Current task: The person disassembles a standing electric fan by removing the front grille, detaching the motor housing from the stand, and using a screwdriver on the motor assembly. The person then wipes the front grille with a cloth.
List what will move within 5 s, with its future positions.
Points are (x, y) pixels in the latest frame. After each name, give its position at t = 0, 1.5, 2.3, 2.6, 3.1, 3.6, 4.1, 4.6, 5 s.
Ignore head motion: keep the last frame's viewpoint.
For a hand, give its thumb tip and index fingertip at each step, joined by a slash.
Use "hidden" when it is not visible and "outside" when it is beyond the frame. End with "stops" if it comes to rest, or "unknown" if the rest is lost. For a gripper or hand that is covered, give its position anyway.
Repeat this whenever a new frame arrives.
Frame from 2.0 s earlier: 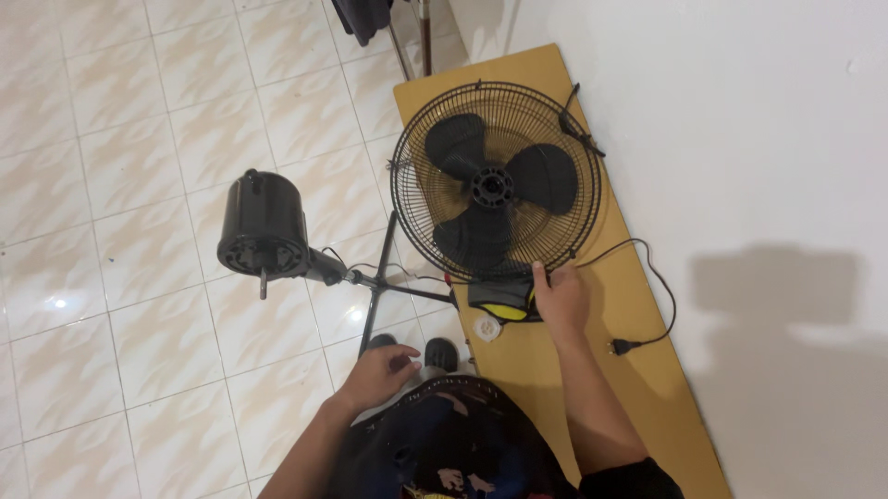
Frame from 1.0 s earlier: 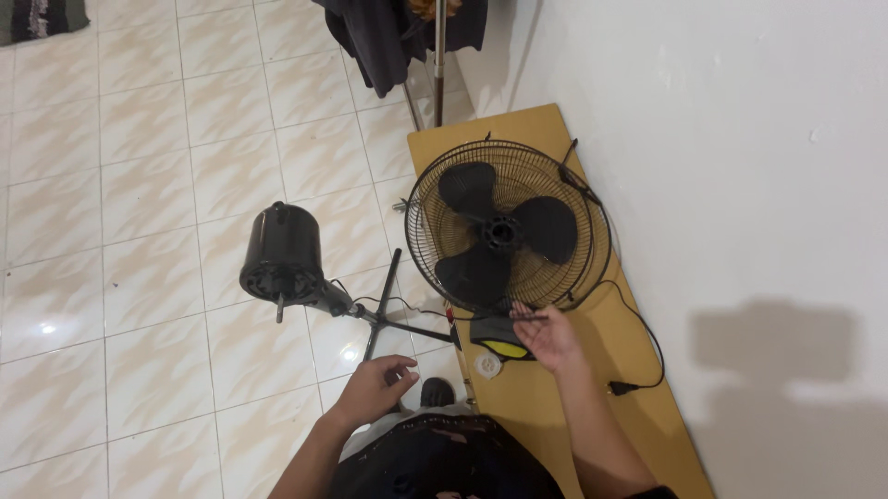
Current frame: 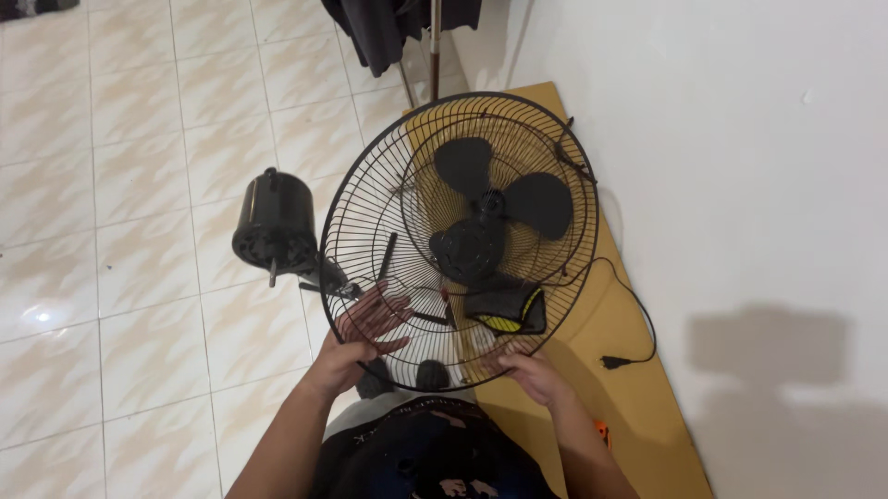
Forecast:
black wire fan grille with ring hub: (463, 245) (318, 325) (325, 353) (325, 360) (321, 357) (323, 356) (318, 345) (331, 347) (333, 354)
gray and yellow cloth: (505, 306) (505, 306) (505, 306) (505, 306) (505, 306) (527, 252) (535, 274) (394, 319) (421, 326)
left hand: (368, 357)/(385, 288) (285, 361)/(327, 344) (351, 368)/(332, 375) (360, 377)/(328, 386) (365, 367)/(324, 377) (367, 365)/(328, 375) (359, 357)/(327, 376) (383, 376)/(341, 382) (386, 382)/(343, 386)
right hand: (503, 358)/(491, 346) (439, 361)/(438, 354) (512, 315)/(515, 309) (502, 304)/(491, 279) (542, 312)/(532, 300) (535, 257)/(572, 263) (542, 283)/(561, 271) (434, 303)/(421, 278) (454, 290)/(437, 294)

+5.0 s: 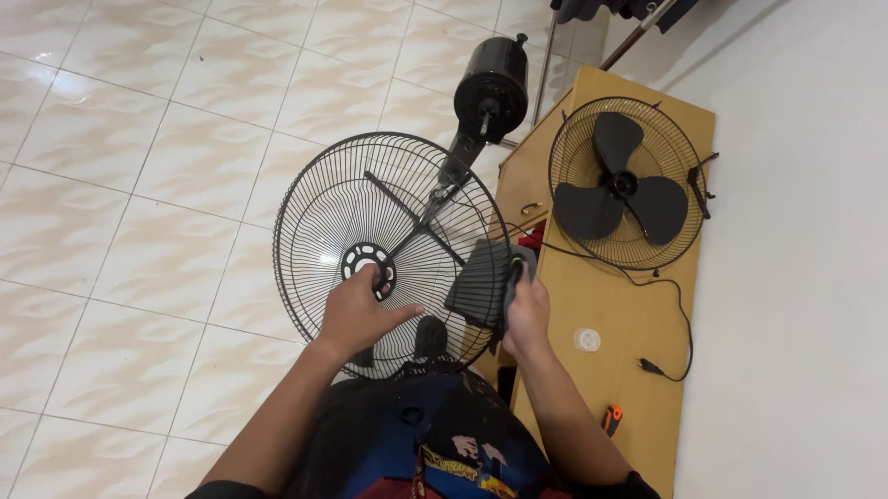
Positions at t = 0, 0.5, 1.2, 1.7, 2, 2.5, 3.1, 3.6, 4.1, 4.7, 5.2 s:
black wire fan grille with ring hub: (387, 258) (397, 264) (391, 265) (380, 262) (367, 258) (371, 255) (369, 252) (359, 249) (371, 255) (363, 247) (373, 246)
gray and yellow cloth: (490, 284) (497, 285) (497, 270) (444, 299) (442, 270) (441, 271) (451, 251) (437, 272) (451, 276) (449, 268) (464, 272)
left hand: (422, 313)/(379, 291) (428, 322)/(387, 294) (422, 331)/(384, 302) (389, 280)/(385, 287) (399, 287)/(372, 294) (413, 304)/(368, 300) (421, 317)/(371, 296) (399, 289)/(362, 290) (419, 318)/(370, 303) (408, 298)/(364, 294) (421, 321)/(370, 292)
right hand: (525, 268)/(505, 261) (535, 264)/(512, 263) (544, 252)/(519, 245) (487, 278)/(468, 280) (484, 270)/(472, 261) (496, 261)/(480, 255) (489, 256)/(487, 244) (490, 275)/(480, 257) (502, 262)/(486, 255) (485, 267)/(478, 256) (519, 252)/(496, 249)

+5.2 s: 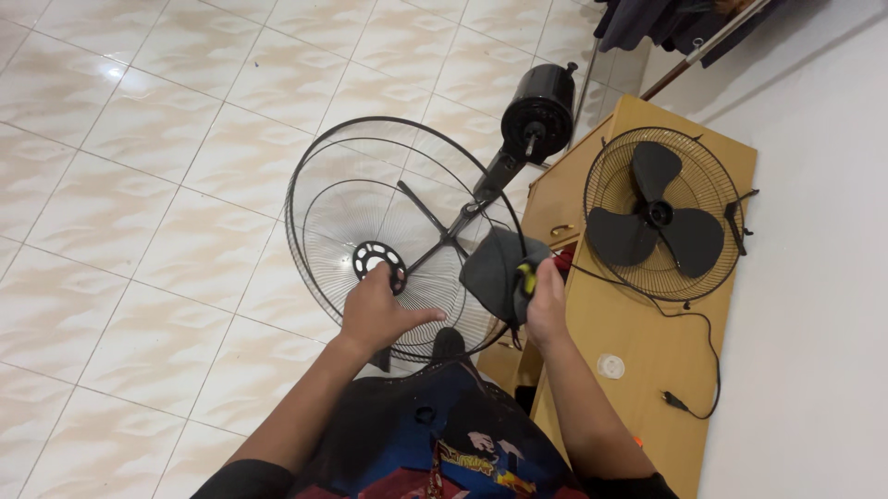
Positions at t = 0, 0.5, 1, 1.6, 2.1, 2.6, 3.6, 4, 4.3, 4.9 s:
black wire fan grille with ring hub: (401, 243) (419, 255) (408, 251) (413, 259) (412, 259) (418, 260) (396, 245) (394, 248) (395, 243) (408, 262)
gray and yellow cloth: (502, 274) (497, 317) (549, 270) (465, 289) (449, 296) (543, 249) (540, 264) (522, 286) (520, 264) (494, 275)
left hand: (443, 319)/(394, 287) (434, 337)/(401, 296) (446, 323)/(401, 290) (448, 332)/(420, 292) (441, 327)/(425, 291) (446, 340)/(414, 300) (445, 326)/(397, 301) (434, 293)/(405, 288) (448, 308)/(404, 293) (455, 319)/(417, 305)
right hand: (544, 259)/(520, 254) (526, 300)/(493, 292) (544, 261)/(545, 260) (457, 310)/(450, 278) (450, 318)/(439, 278) (529, 250)/(548, 216) (531, 264)/(527, 251) (509, 281)/(511, 271) (507, 268)/(525, 231) (484, 281)/(486, 257)

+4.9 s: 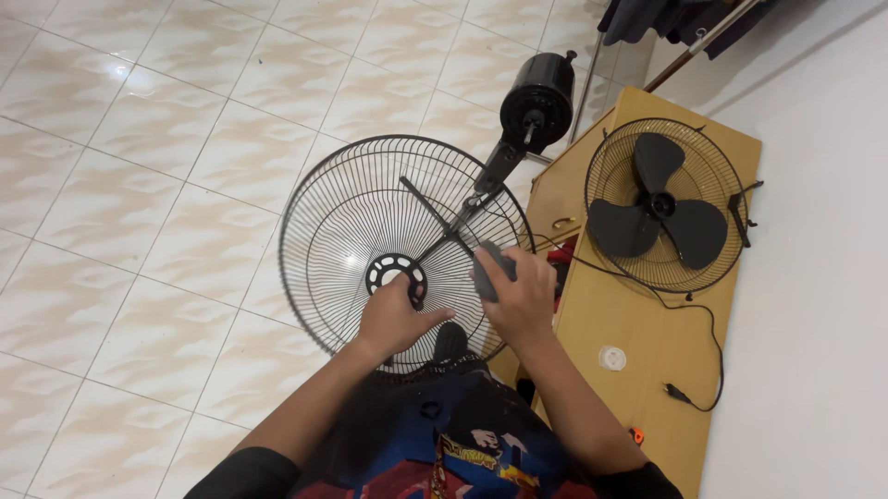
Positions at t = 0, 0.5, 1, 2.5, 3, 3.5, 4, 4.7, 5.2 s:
black wire fan grille with ring hub: (405, 258) (405, 259) (423, 267) (408, 270) (408, 270) (409, 272) (407, 272) (409, 276) (413, 278)
gray and yellow cloth: (491, 272) (487, 275) (566, 251) (510, 275) (529, 270) (516, 273) (526, 263) (476, 289) (468, 296)
left hand: (452, 316)/(413, 301) (450, 316)/(421, 300) (452, 335)/(423, 315) (455, 331)/(419, 313) (454, 330)/(420, 309) (457, 333)/(422, 312) (455, 333)/(424, 310) (457, 333)/(428, 312) (456, 331)/(431, 308)
right hand: (481, 277)/(484, 254) (487, 290)/(483, 259) (560, 243)/(566, 232) (497, 272)/(506, 256) (517, 270)/(516, 255) (519, 277)/(504, 254) (522, 266)/(515, 246) (482, 296)/(468, 274) (470, 305)/(455, 280)

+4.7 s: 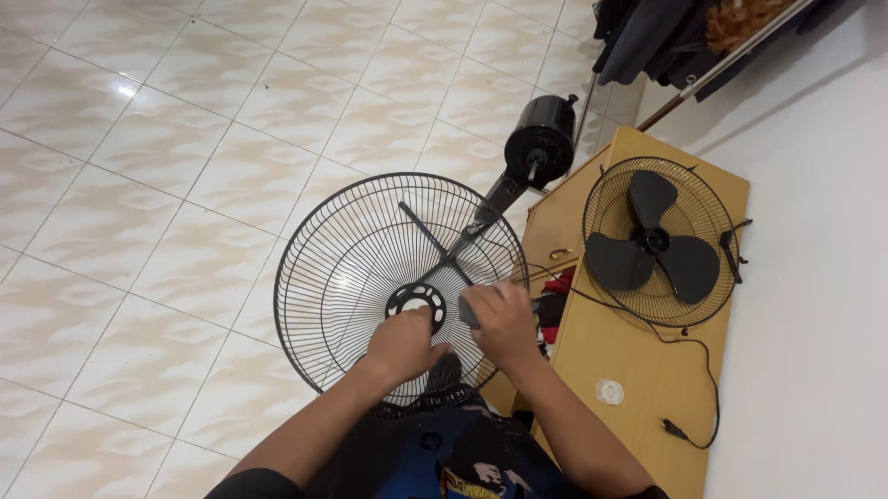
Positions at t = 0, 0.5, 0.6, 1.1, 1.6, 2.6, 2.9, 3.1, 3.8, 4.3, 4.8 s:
black wire fan grille with ring hub: (405, 294) (409, 296) (405, 292) (398, 279) (406, 276) (421, 309) (419, 298) (431, 298) (449, 262) (428, 227) (429, 201)
gray and yellow cloth: (472, 309) (463, 316) (461, 315) (485, 302) (517, 299) (523, 367) (548, 347) (557, 331) (558, 302) (528, 268) (532, 230)
left hand: (451, 352)/(422, 331) (450, 351)/(425, 327) (447, 348)/(421, 325) (441, 337)/(409, 317) (443, 331)/(409, 319) (430, 343)/(421, 340) (450, 343)/(431, 336) (464, 350)/(441, 340) (480, 315)/(456, 306) (456, 274)/(439, 262) (455, 243)/(433, 236)
right hand: (477, 316)/(464, 294) (465, 326)/(452, 300) (465, 325)/(452, 299) (479, 312)/(478, 285) (501, 293)/(519, 277) (494, 380)/(500, 369) (521, 365)/(530, 341) (543, 331)/(544, 306) (539, 294)/(547, 286) (509, 270)/(508, 267) (528, 225)/(521, 218)

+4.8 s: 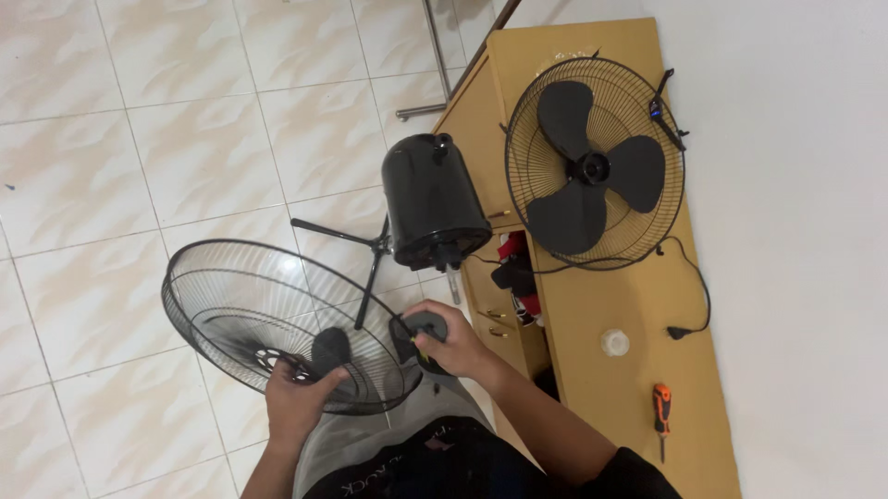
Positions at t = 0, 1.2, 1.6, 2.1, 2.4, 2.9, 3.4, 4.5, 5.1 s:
black wire fan grille with ring hub: (289, 330) (288, 342) (267, 355) (278, 385) (285, 401) (274, 407) (251, 423) (269, 426) (267, 425)
gray and yellow cloth: (420, 337) (380, 457) (444, 417) (361, 424) (373, 400) (419, 450) (362, 445) (332, 440) (341, 407)
left hand: (343, 369)/(316, 365) (303, 415)/(297, 366) (320, 434)/(279, 394) (319, 460)/(268, 429) (327, 488)/(270, 451) outside/(248, 476) outside/(260, 470) (324, 478)/(280, 445) (332, 474)/(289, 444)
right hand: (411, 340)/(403, 319) (341, 437)/(329, 417) (439, 363)/(417, 382) (355, 418)/(341, 401) (387, 377)/(367, 369) (418, 449)/(393, 399) (330, 457)/(342, 428) (311, 454)/(307, 429) (331, 419)/(328, 390)

